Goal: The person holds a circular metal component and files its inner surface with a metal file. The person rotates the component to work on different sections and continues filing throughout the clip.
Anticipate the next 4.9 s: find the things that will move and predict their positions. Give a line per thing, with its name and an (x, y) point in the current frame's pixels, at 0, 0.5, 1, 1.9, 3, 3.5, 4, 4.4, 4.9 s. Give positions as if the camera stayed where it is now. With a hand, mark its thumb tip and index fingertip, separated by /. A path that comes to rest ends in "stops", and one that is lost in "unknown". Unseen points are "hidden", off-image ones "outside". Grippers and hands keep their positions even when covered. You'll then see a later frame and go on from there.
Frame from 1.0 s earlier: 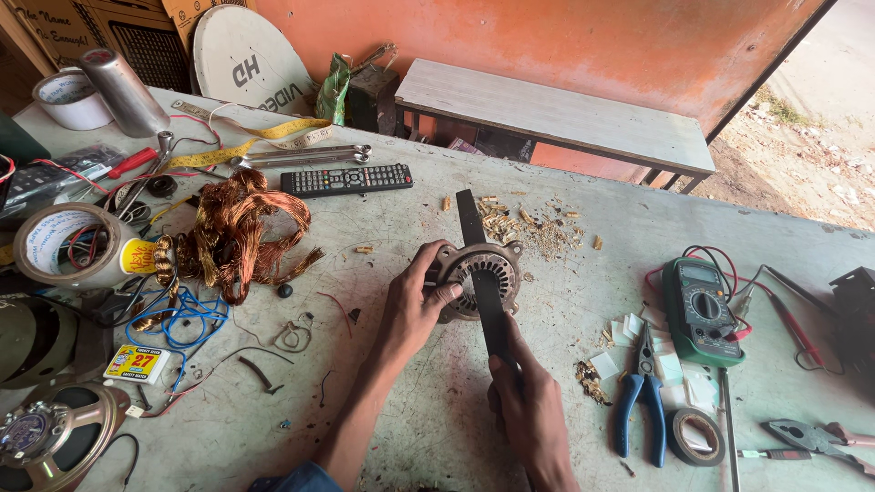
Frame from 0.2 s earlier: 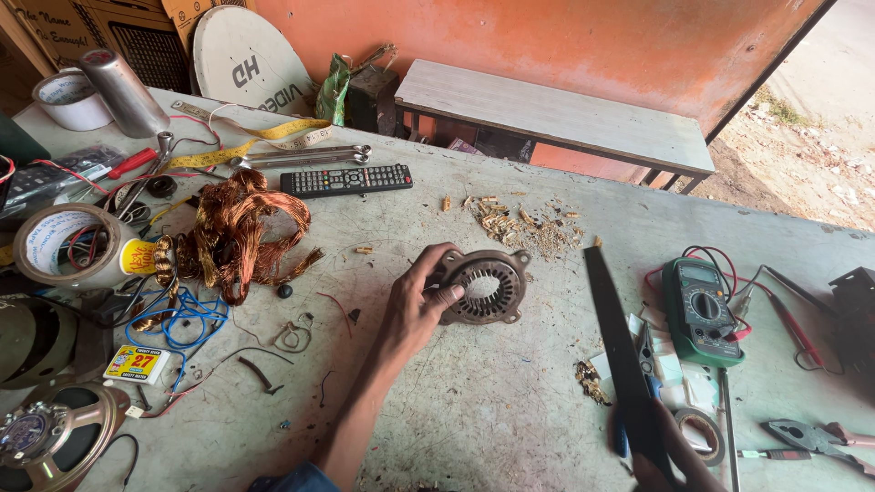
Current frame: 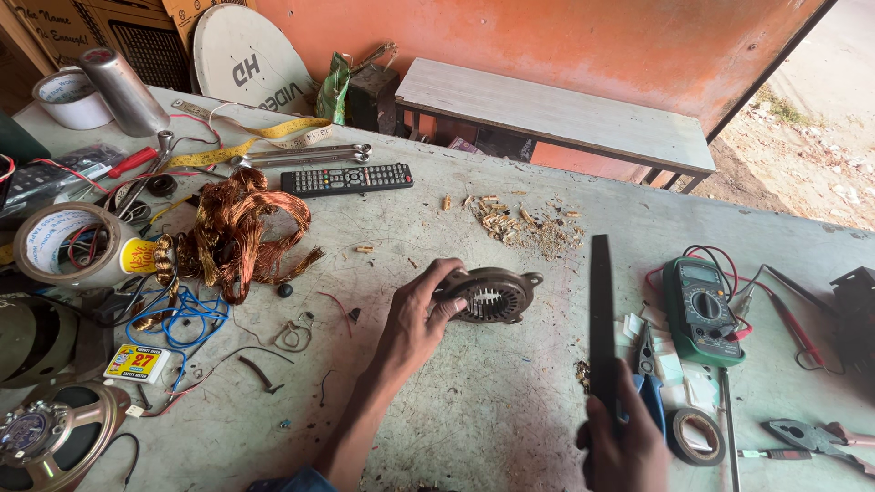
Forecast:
circular metal motor stator: (487, 295) (486, 298) (471, 282) (471, 292) (477, 302) (478, 302) (477, 302) (476, 301) (470, 296)
flat metal file: (603, 335) (574, 341) stops
red-handled scissors: hidden hidden hidden hidden hidden hidden hidden (520, 335) (529, 365)
left hand: (465, 294)/(461, 264) (469, 304)/(460, 269) (459, 288)/(437, 254) (460, 294)/(439, 259) (462, 294)/(440, 262) (463, 292)/(440, 263) (463, 294)/(440, 263) (464, 296)/(441, 256) (453, 286)/(439, 252)
right hand: (590, 408)/(623, 371) (585, 337)/(594, 317) (474, 341)/(475, 298) (472, 352)/(480, 309) (713, 442)/(757, 425) unknown

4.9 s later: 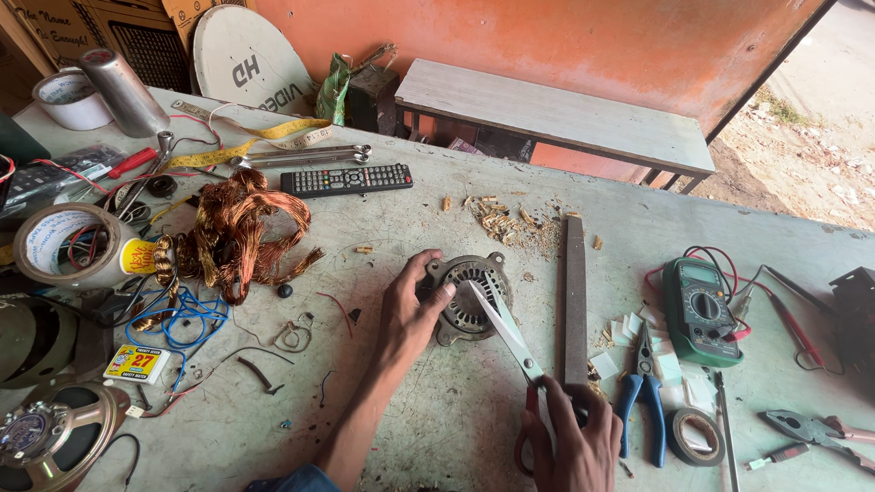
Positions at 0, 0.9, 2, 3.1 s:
circular metal motor stator: (470, 297) (445, 277) stops
red-handled scissors: (529, 366) (548, 390) (489, 306) (479, 287)
left hand: (453, 286)/(439, 253) (425, 268)/(422, 246) stops
right hand: (530, 418)/(549, 380) (534, 410)/(560, 405) (520, 328)/(522, 339) (508, 313)/(516, 329)

